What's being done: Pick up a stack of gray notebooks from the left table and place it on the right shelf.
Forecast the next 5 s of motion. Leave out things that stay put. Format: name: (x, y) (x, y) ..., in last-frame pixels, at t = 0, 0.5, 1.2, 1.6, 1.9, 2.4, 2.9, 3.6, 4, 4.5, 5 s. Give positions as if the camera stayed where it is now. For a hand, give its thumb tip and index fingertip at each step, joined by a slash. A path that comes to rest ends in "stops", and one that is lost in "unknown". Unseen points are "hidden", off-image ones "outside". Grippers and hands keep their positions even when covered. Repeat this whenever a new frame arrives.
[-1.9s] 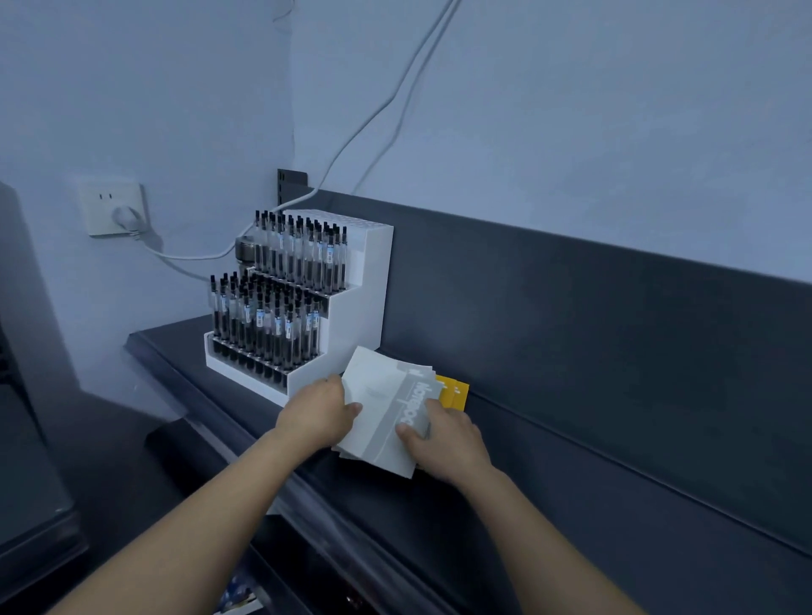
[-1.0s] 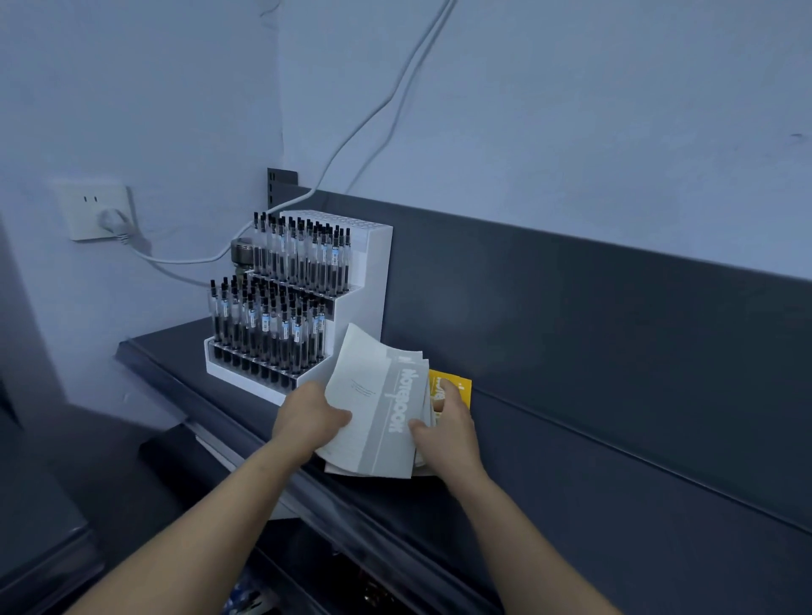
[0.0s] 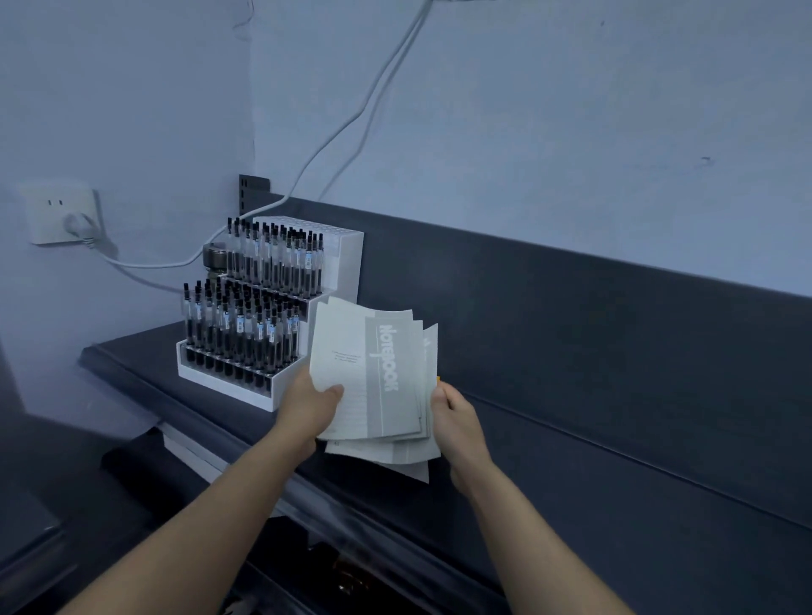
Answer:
stack of gray notebooks: (373, 380) (440, 387) (755, 551) outside hidden hidden hidden hidden hidden hidden hidden
left hand: (337, 380)/(329, 360) (404, 386)/(400, 367) (654, 514)/(650, 470) outside outside unknown
right hand: (437, 394)/(423, 408) (489, 409)/(487, 420) (802, 593)/(790, 534) outside unknown

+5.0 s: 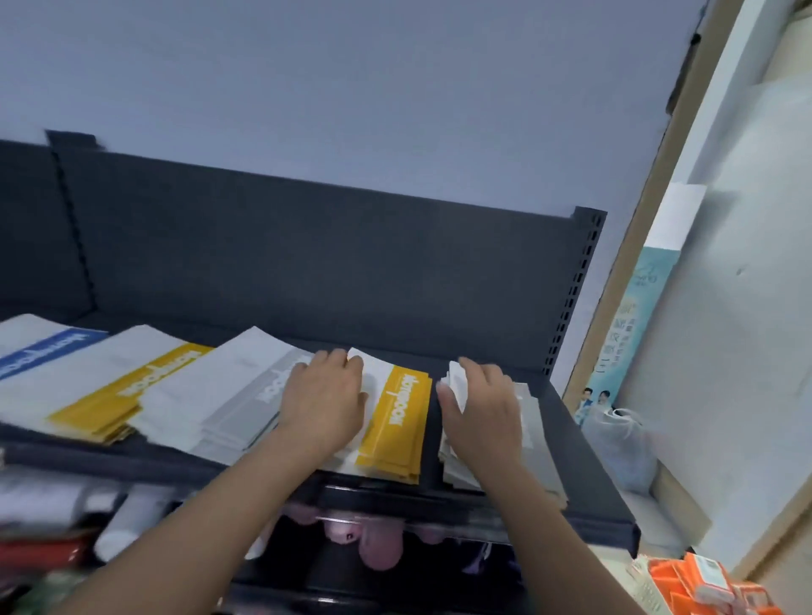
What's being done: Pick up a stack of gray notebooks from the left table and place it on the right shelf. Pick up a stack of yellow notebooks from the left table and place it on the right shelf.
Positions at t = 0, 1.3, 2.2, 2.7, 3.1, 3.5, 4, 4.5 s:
left hand: (369, 380)/(359, 358) outside outside outside outside outside outside outside
right hand: (441, 380)/(457, 366) outside outside outside outside outside outside outside

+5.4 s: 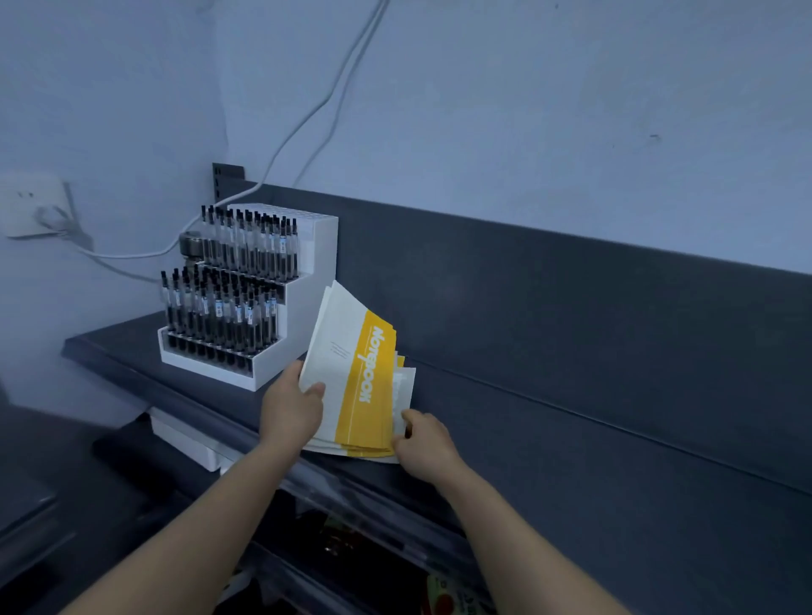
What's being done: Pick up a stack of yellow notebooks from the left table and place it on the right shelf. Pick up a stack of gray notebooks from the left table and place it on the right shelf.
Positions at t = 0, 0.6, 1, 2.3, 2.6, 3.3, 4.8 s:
stack of yellow notebooks: (351, 372) (446, 373) (596, 424) outside outside outside hidden
left hand: (318, 377)/(317, 366) (409, 380)/(412, 363) (555, 426)/(550, 400) outside outside outside (367, 464)/(349, 443)
right hand: (401, 435)/(400, 426) (493, 418)/(495, 399) (671, 475)/(654, 467) outside outside outside (452, 472)/(457, 436)

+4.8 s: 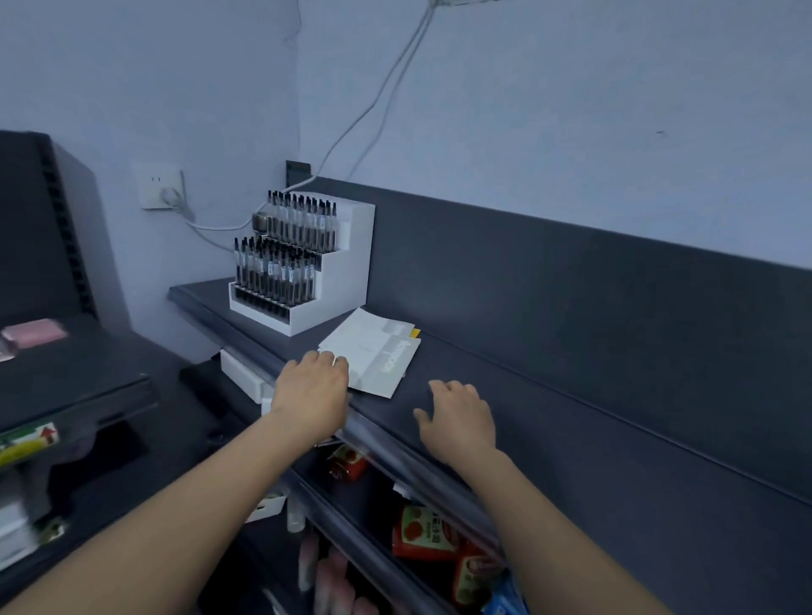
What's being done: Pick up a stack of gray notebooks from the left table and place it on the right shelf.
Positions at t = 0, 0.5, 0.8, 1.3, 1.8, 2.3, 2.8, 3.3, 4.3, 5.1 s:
stack of gray notebooks: (373, 350) (373, 350) (367, 346) (355, 347) (348, 346) (346, 346) (343, 339) (364, 307) (718, 475) outside
left hand: (349, 383)/(340, 368) (355, 359)/(337, 346) (356, 349)/(335, 338) (350, 342)/(330, 327) (339, 340)/(332, 330) (335, 338)/(328, 329) (331, 329)/(329, 322) (352, 309)/(349, 301) (650, 483)/(640, 435) outside
right hand: (416, 403)/(431, 381) (384, 363)/(396, 360) (377, 354)/(387, 356) (359, 349)/(382, 337) (360, 346)/(385, 331) (356, 348)/(398, 331) (361, 345)/(394, 337) (389, 335)/(403, 318) (766, 532)/(799, 476) outside

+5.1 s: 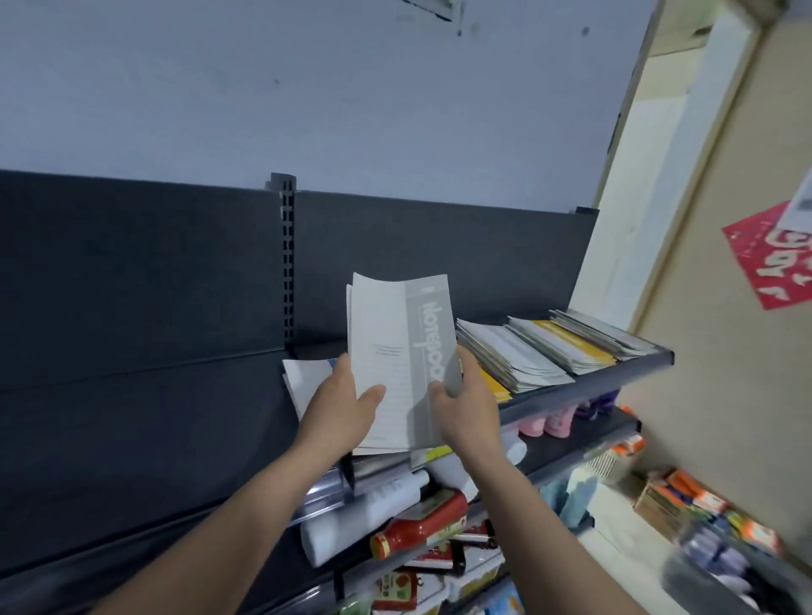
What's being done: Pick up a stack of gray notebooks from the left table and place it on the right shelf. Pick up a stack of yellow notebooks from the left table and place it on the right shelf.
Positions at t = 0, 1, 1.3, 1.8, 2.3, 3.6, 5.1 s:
stack of gray notebooks: (401, 361) (626, 329) (627, 315) (620, 315) (612, 330) stops
left hand: (378, 379)/(366, 357) (605, 345)/(594, 327) (614, 330)/(596, 316) (614, 323)/(585, 307) (612, 327)/(591, 329) (501, 394)/(486, 369) outside
right hand: (440, 381)/(446, 343) (657, 343)/(658, 323) (658, 325)/(655, 314) (641, 316)/(643, 308) (628, 329)/(624, 334) (533, 346)/(519, 310) outside

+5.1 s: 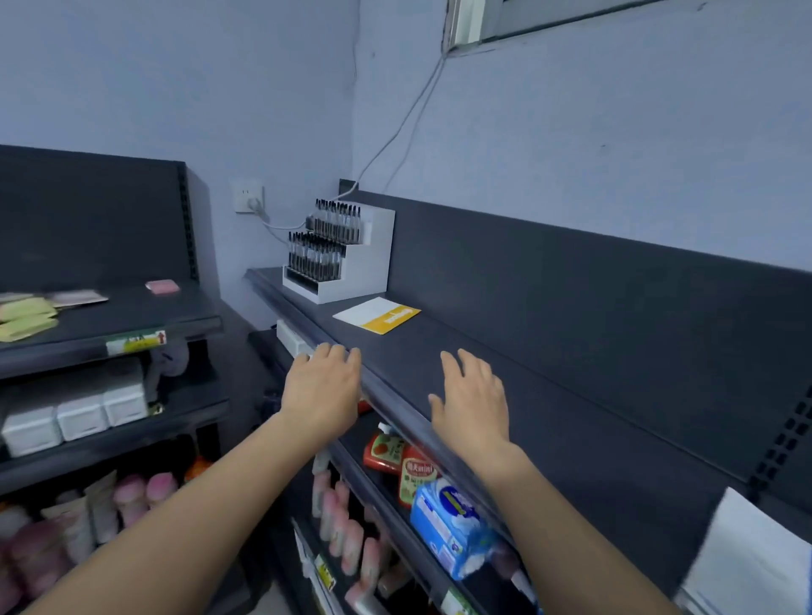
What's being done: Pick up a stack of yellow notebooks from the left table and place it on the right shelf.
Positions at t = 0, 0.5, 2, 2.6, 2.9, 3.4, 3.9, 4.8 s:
stack of yellow notebooks: (377, 314) (377, 314) (407, 311) (501, 368) (592, 421) outside outside outside
stack of blue notebooks: (755, 564) (755, 564) (755, 564) (755, 564) (755, 564) (755, 564) (755, 564) outside
left hand: (353, 382)/(354, 347) (344, 325)/(338, 314) (382, 307)/(388, 298) (466, 363)/(474, 349) (542, 410)/(551, 394) (745, 517)/outside outside (794, 568)/(765, 535)
right hand: (431, 388)/(447, 343) (392, 343)/(406, 316) (414, 321)/(434, 328) (525, 388)/(542, 381) (634, 452)/(658, 439) outside outside outside

